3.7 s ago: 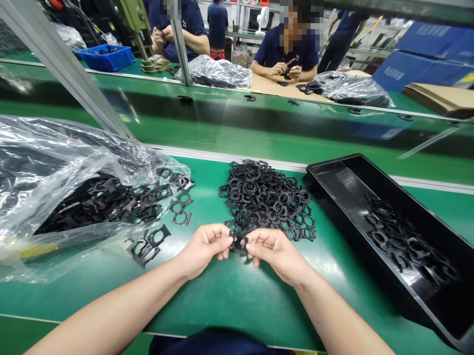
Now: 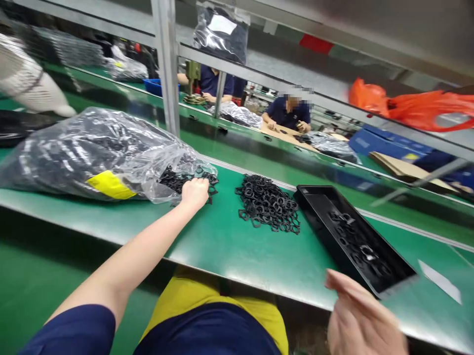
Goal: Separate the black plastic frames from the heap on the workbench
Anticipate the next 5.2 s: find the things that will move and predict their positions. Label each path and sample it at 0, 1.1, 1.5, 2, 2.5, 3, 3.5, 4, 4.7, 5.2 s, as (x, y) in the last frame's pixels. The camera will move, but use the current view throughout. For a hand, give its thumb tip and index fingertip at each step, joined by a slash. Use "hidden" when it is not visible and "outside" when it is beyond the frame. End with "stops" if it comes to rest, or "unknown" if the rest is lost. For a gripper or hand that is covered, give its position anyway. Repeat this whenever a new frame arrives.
black plastic ring frame: (207, 193) (245, 225) (245, 223) (240, 214) (236, 215) (237, 217) stops
left hand: (213, 185)/(211, 186) (245, 228)/(249, 224) (244, 223)/(247, 219) (243, 209)/(237, 214) (236, 212)/(239, 210) (234, 218)/(242, 215) (237, 223)/(243, 214) (234, 215)/(240, 215) (234, 217)/(241, 215) (233, 220)/(239, 218)
right hand: (322, 303)/(326, 288) (255, 230)/(258, 228) (252, 232)/(258, 231) (247, 213)/(243, 214) (240, 217)/(237, 220) (241, 219)/(239, 221) (241, 220)/(241, 222) (242, 220)/(240, 218) stops

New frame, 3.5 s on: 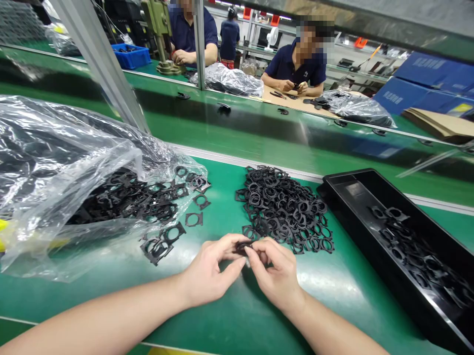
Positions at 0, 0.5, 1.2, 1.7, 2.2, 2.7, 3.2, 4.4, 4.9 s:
left hand: (243, 261)/(251, 243) (237, 248)/(247, 244) (237, 251)/(248, 246) (237, 255)/(246, 249) (235, 254)/(245, 248) (236, 254)/(246, 250) (235, 244)/(240, 238) (237, 252)/(238, 247) (240, 253)/(251, 240)

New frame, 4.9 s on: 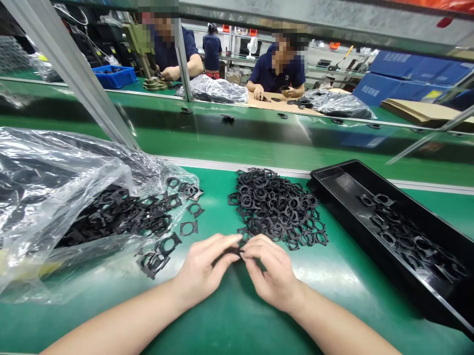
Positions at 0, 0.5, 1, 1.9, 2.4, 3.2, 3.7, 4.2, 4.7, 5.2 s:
black plastic ring frame: (233, 252) (233, 247) (233, 246) (239, 251) (242, 254) (238, 243) (238, 244) (237, 253) stops
left hand: (233, 256)/(243, 241) (232, 249)/(234, 242) (233, 251)/(235, 245) (235, 260)/(239, 254) unknown
right hand: (247, 258)/(242, 261) (244, 254)/(240, 251) (243, 253)/(238, 252) (248, 251)/(245, 251) (246, 264)/(241, 268) (242, 247)/(244, 257) (244, 246)/(246, 246) (246, 254)/(243, 251) (245, 252)/(241, 250) (245, 248)/(242, 249)

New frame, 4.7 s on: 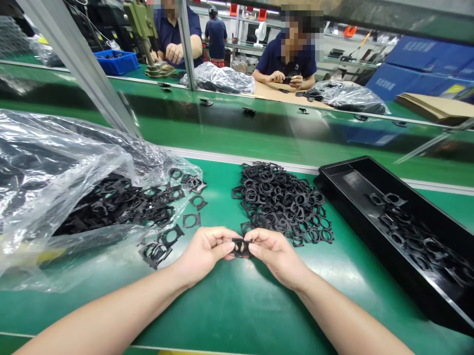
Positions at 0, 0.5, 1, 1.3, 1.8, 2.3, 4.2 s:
left hand: (244, 247)/(245, 244) (244, 244)/(243, 243) (244, 248)/(232, 248) (246, 244)/(237, 250) (241, 246)/(237, 249) (242, 242)/(240, 243) (244, 251)/(236, 256)
right hand: (250, 247)/(245, 245) (250, 243)/(247, 243) (246, 248)/(248, 250) (248, 244)/(249, 246) (250, 246)/(249, 244) (247, 245)/(246, 244) (243, 253)/(244, 257)

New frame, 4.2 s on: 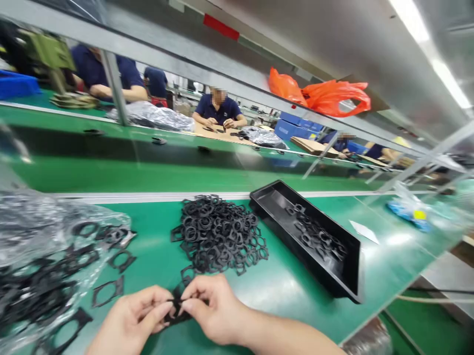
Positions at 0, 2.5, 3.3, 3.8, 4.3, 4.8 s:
black plastic ring frame: hidden hidden outside (75, 351) (183, 277) (186, 269)
left hand: (176, 303)/(170, 314) (172, 298)/(168, 292) outside outside/(82, 351) (182, 262)/(177, 269) (187, 272)/(182, 268)
right hand: (177, 306)/(179, 310) (224, 243)/(219, 247) (184, 291)/(187, 291) (184, 288)/(180, 290) (214, 251)/(208, 253) (195, 278)/(197, 284)

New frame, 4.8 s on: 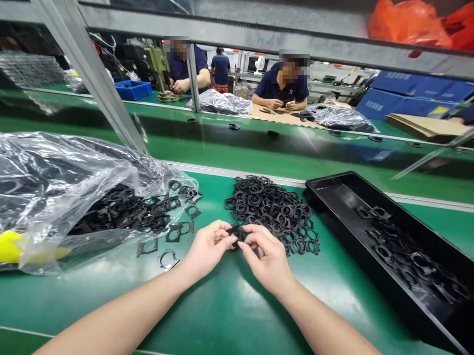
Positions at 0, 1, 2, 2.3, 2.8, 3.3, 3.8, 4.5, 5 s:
black plastic ring frame: (238, 235) (240, 239) (238, 238) (240, 240) (239, 245) (238, 242) stops
left hand: (238, 237)/(235, 233) (237, 246)/(243, 232) (234, 242)/(241, 235) (234, 245)/(242, 236) (236, 247)/(243, 241) (235, 244)/(241, 241) (233, 240)/(237, 236) stops

